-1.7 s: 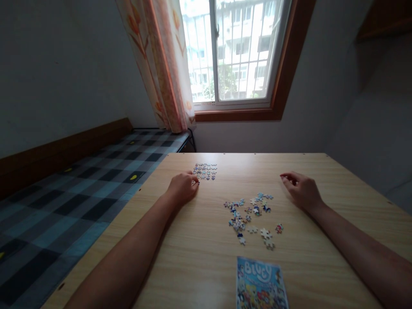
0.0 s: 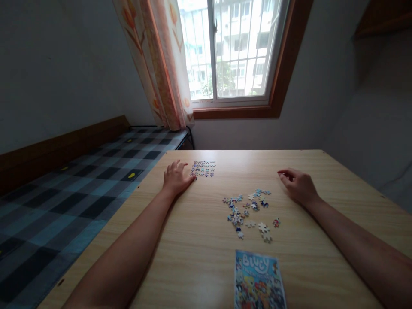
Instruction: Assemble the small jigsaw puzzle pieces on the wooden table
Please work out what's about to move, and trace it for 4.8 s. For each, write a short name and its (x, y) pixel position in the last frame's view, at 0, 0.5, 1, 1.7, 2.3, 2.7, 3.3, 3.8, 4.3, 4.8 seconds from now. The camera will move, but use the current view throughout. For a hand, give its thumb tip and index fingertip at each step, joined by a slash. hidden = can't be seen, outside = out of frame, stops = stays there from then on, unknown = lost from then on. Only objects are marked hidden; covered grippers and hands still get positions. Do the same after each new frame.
pink and blue puzzle piece: (246, 205) (246, 205) (246, 205) (246, 205) (246, 205) (246, 205) (246, 205) (246, 205) (254, 207) (257, 210)
left hand: (194, 176)/(186, 165) (217, 189)/(214, 191) (223, 197)/(222, 198) (223, 197)/(222, 197) (224, 195)/(224, 197) (223, 195)/(224, 197) (223, 195)/(224, 196) (222, 195)/(224, 196) (223, 195)/(225, 197) (224, 197)/(226, 199)
right hand: (281, 176)/(278, 175) (274, 179)/(268, 177) (277, 182)/(267, 182) (262, 182)/(258, 182) (267, 191)/(262, 193) (262, 201)/(254, 200) (256, 202)/(254, 204) (276, 198)/(270, 197) (260, 209)/(253, 208) (265, 214)/(259, 215)

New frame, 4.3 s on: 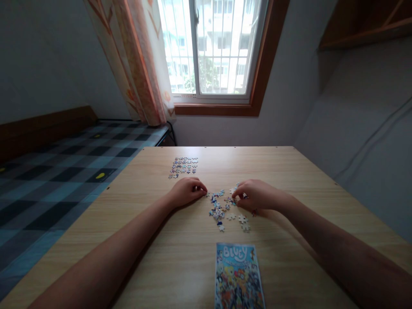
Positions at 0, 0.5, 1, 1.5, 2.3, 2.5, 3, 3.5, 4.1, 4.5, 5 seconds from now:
pink and blue puzzle piece: (234, 202) (237, 204) (225, 190) (217, 186) (191, 184) (191, 182) (181, 177) stops
left hand: (205, 192)/(207, 194) (206, 194)/(208, 196) (217, 194)/(219, 191) (213, 188)/(216, 190) (190, 198)/(191, 188) (198, 195)/(191, 185) (192, 189)/(181, 179) (192, 189)/(180, 179) (201, 187)/(191, 188) (209, 192)/(196, 198) (207, 191)/(196, 197)
right hand: (241, 203)/(233, 202) (245, 207)/(239, 208) (227, 193)/(231, 194) (228, 184)/(229, 187) (255, 169)/(254, 171) (255, 170)/(254, 172) (251, 174)/(251, 176) (250, 175)/(250, 177) (249, 175)/(248, 178) (242, 182)/(243, 180) (247, 178)/(242, 179)

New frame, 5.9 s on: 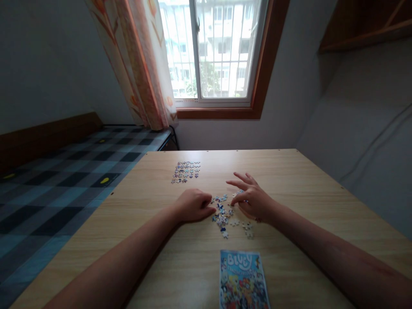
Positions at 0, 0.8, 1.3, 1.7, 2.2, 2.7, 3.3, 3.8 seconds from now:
right hand: (240, 200)/(232, 206) (231, 216)/(229, 214) (237, 209)/(236, 208) (242, 198)/(235, 201) (234, 214)/(233, 216) (242, 205)/(241, 205) (226, 220)/(221, 221) (224, 227)/(218, 221)

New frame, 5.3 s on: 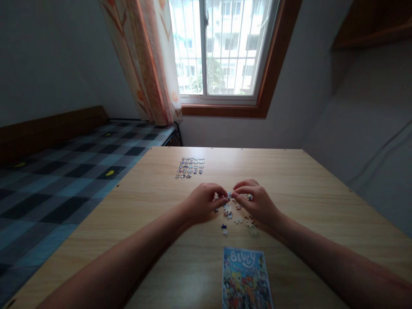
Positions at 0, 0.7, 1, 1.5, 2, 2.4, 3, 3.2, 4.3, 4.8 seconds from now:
blue patterned puzzle piece: (230, 196) (195, 182) (196, 185) (197, 182) (195, 177) stops
left hand: (228, 201)/(227, 201) (196, 184)/(195, 185) (191, 178)/(193, 177) (194, 190)/(195, 185) (191, 196)/(193, 182) (193, 190)/(195, 180) (192, 191)/(195, 177) (198, 187)/(199, 176) (215, 190)/(207, 197) (211, 189)/(203, 197)
right hand: (233, 194)/(233, 199) (251, 179)/(250, 183) (253, 178)/(252, 182) (253, 178)/(251, 183) (252, 179)/(251, 184) (250, 180)/(250, 184) (250, 181)/(249, 186) (246, 187)/(246, 191) (252, 222)/(250, 220) (251, 224)/(250, 223)

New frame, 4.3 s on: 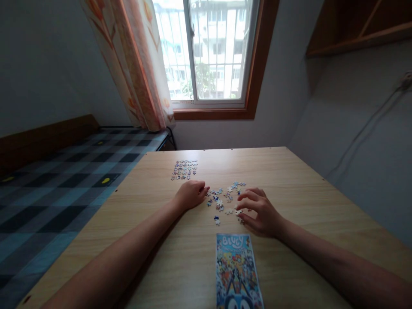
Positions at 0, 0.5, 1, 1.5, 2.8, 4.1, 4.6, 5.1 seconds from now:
dark blue and cream puzzle piece: (240, 215) (240, 215) (240, 215) (240, 215) hidden (244, 214) (247, 215) (238, 224)
left hand: (208, 188)/(201, 195) (204, 188)/(197, 195) (205, 188)/(196, 195) (205, 189)/(196, 195) (205, 189)/(196, 195) (205, 190)/(197, 196) (205, 190)/(197, 196) (231, 217)/(224, 218)
right hand: (240, 212)/(238, 210) (240, 215)/(239, 214) (248, 196)/(247, 197) (249, 210)/(245, 207) (258, 205)/(253, 206) (247, 214)/(243, 213) (248, 216)/(249, 217) (243, 224)/(242, 226)

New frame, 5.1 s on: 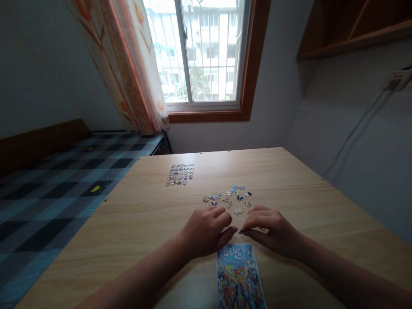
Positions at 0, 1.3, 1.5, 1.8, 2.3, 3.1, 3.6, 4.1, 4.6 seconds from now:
dark blue and cream puzzle piece: (240, 232) (189, 192) (189, 193) (191, 190) (193, 188) (189, 184) stops
left hand: (233, 226)/(224, 227) (184, 194)/(185, 197) (182, 204)/(187, 201) (192, 202)/(190, 195) (194, 200)/(192, 192) (193, 193)/(189, 188) (194, 192)/(190, 185) (200, 199)/(204, 197) (207, 203)/(210, 200)
right hand: (245, 233)/(244, 235) (256, 217)/(250, 220) (256, 217)/(251, 221) (255, 219)/(250, 223) (255, 219)/(250, 224) (254, 221)/(249, 226) (255, 221)/(249, 225) (257, 213)/(252, 217) (256, 210)/(252, 214)

